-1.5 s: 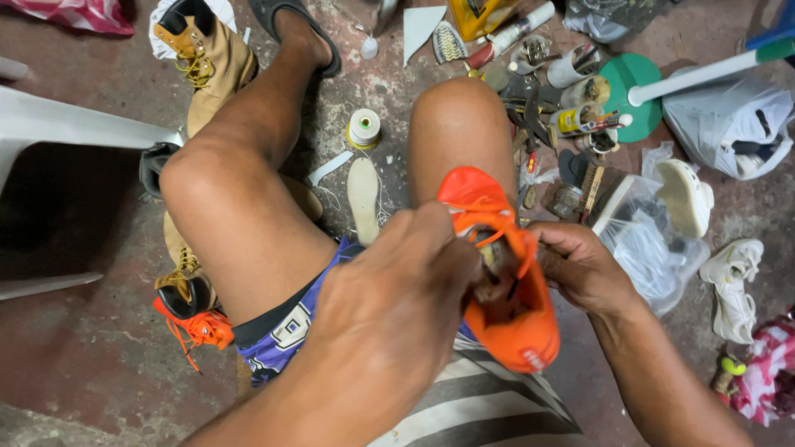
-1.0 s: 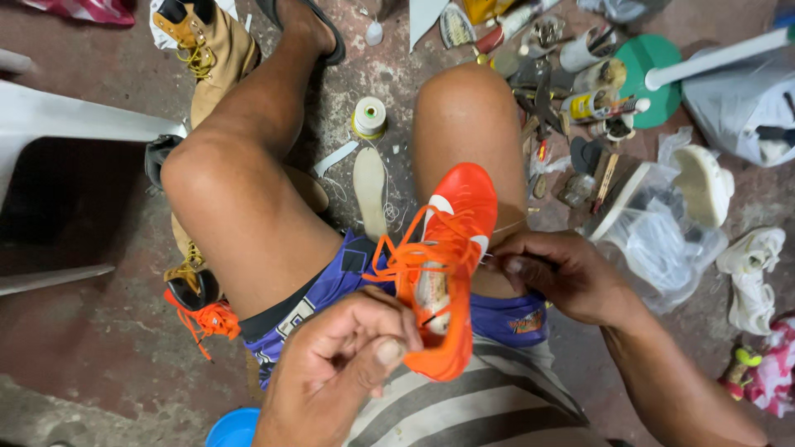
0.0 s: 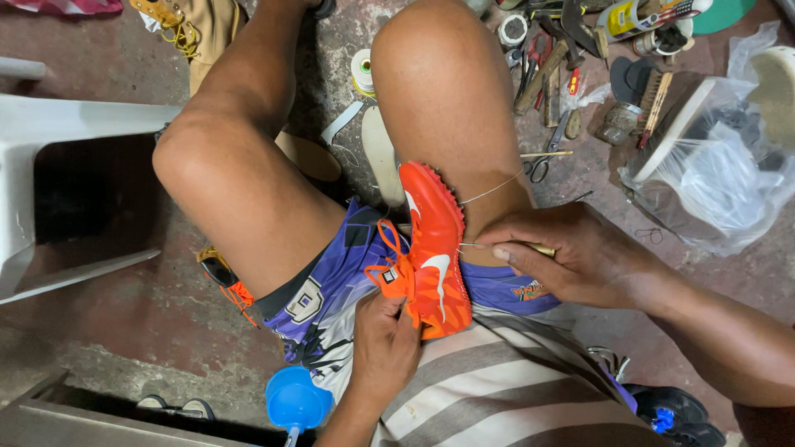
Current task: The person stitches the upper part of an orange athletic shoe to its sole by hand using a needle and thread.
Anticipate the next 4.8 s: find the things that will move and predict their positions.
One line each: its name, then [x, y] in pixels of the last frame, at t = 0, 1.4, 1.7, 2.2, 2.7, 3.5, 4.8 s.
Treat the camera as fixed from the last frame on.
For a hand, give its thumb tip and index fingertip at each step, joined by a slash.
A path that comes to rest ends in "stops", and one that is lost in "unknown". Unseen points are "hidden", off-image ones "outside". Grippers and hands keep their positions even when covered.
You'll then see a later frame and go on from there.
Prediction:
orange spiked athletic shoe: [432, 252] [440, 258] [440, 256] [427, 250] [423, 255] [415, 260] [416, 233]
wooden-handled stitching awl: [522, 248] [513, 235] [508, 234] [495, 236] [485, 239] [469, 243] [460, 245]
left hand: [420, 292]/[430, 290] [429, 289]/[445, 287] [431, 289]/[442, 300] [422, 280]/[429, 289] [420, 282]/[428, 296] [407, 297]/[414, 319] [436, 227]/[386, 193]
right hand: [505, 259]/[484, 241] [497, 251]/[493, 247] [497, 251]/[481, 244] [478, 250]/[473, 243] [485, 254]/[485, 242] [485, 263]/[497, 241] [492, 261]/[464, 242]

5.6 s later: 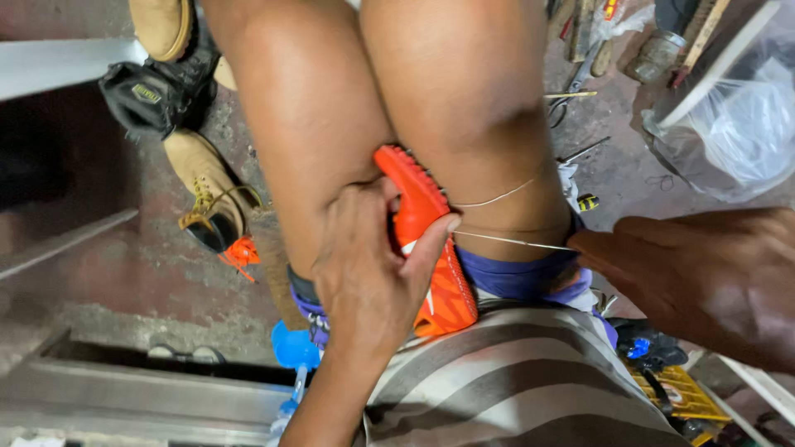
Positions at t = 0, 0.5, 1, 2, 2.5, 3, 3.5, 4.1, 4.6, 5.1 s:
orange spiked athletic shoe: [425, 238] [423, 229] [427, 228] [425, 225] [429, 259] [416, 266] [404, 277] [412, 275] [431, 279] [466, 281]
wooden-handled stitching awl: [569, 250] [534, 256] [535, 251] [525, 238] [507, 248] [550, 263] [474, 248] [491, 305] [508, 283] hidden
length of white thread: [497, 217] [508, 222] [512, 224] [500, 222] [440, 252] [485, 246] [449, 289] [434, 321] [460, 315] hidden
left hand: [452, 222]/[395, 187] [475, 261]/[473, 243] [473, 248]/[472, 229] [480, 259]/[478, 235] [405, 271]/[393, 245] [362, 283]/[359, 245] [336, 298]/[322, 269] [355, 281]/[354, 258] [399, 284]/[410, 257] [520, 322]/[461, 255]
right hand: [600, 277]/[570, 231] [553, 282]/[549, 256] [558, 274]/[556, 255] [589, 277]/[557, 246] [484, 247]/[456, 201] [522, 275]/[508, 255] [487, 269]/[461, 230] [465, 320]/[461, 293] [499, 303]/[497, 303] [398, 292]/[398, 277]

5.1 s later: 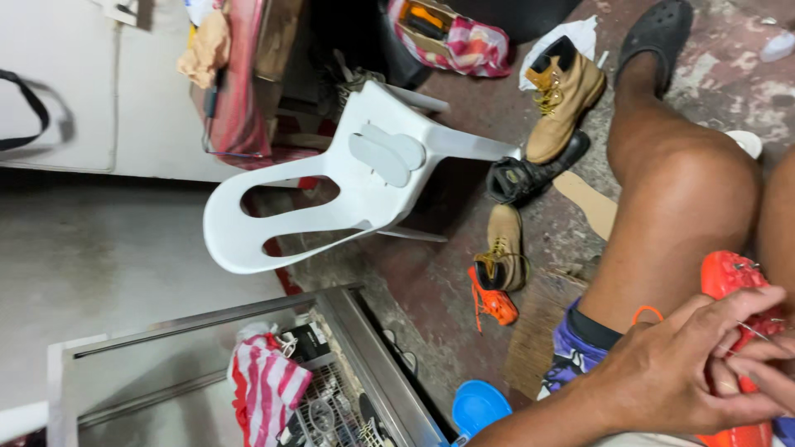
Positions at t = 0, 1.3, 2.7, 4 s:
orange spiked athletic shoe: [735, 335] [676, 319] [708, 328] [625, 327]
wooden-handled stitching awl: hidden outside outside [707, 351]
length of white thread: hidden [748, 311] outside [718, 322]
left hand: [771, 411]/[752, 307] [605, 334]/[619, 297] [639, 304]/[650, 289] [472, 359]/[449, 376]
right hand: [607, 341]/[611, 332] [788, 364]/[787, 306] [766, 370]/[760, 296] [629, 361]/[688, 280]

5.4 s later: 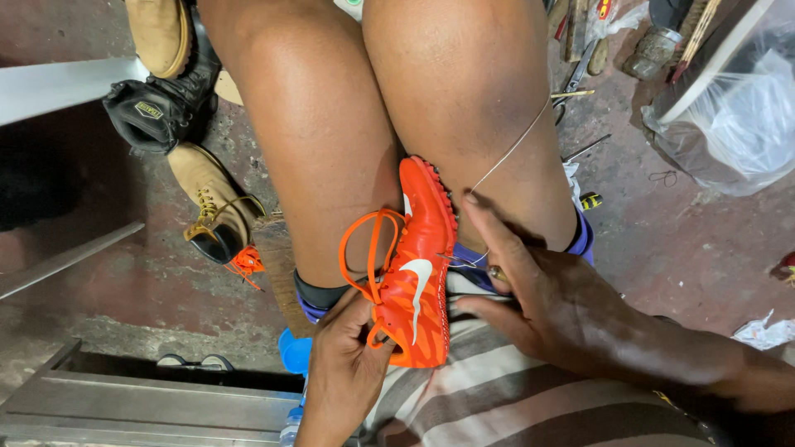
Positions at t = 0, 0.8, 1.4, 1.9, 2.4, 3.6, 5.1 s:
orange spiked athletic shoe: [419, 263] [423, 263] [441, 261] [434, 264] [419, 268] [402, 265] [404, 262]
wooden-handled stitching awl: [492, 269] [494, 254] [514, 247] [493, 238] [470, 243] hidden hidden
length of white thread: [478, 186] [489, 226] [503, 208] [512, 197] [501, 207] [467, 210] [493, 224]
left hand: [400, 319]/[398, 312] [382, 317]/[380, 332] [378, 330]/[358, 317] [359, 330]/[357, 322] [368, 320]/[374, 309] [377, 335]/[350, 376] [407, 308]/[406, 287]
right hand: [468, 310]/[476, 194] [448, 298]/[474, 213] [462, 278]/[492, 240] [451, 284]/[481, 249] [441, 293]/[467, 256] [413, 278]/[438, 280] [574, 221]/[552, 204]

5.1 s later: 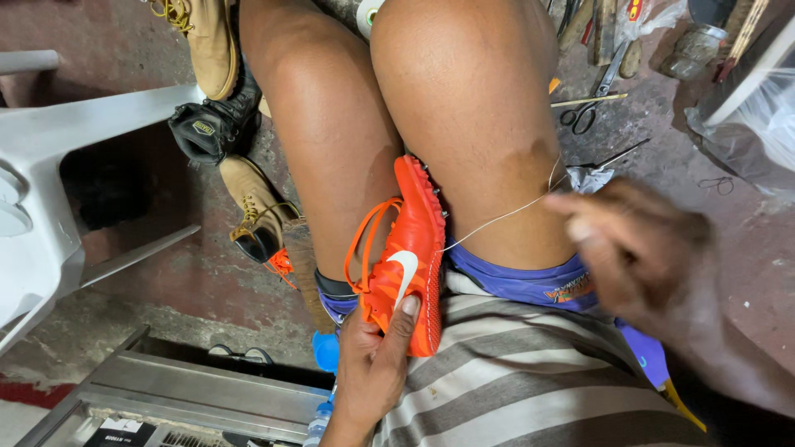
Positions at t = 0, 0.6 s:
right hand: [579, 215]/[557, 198] [487, 269]/[462, 237]

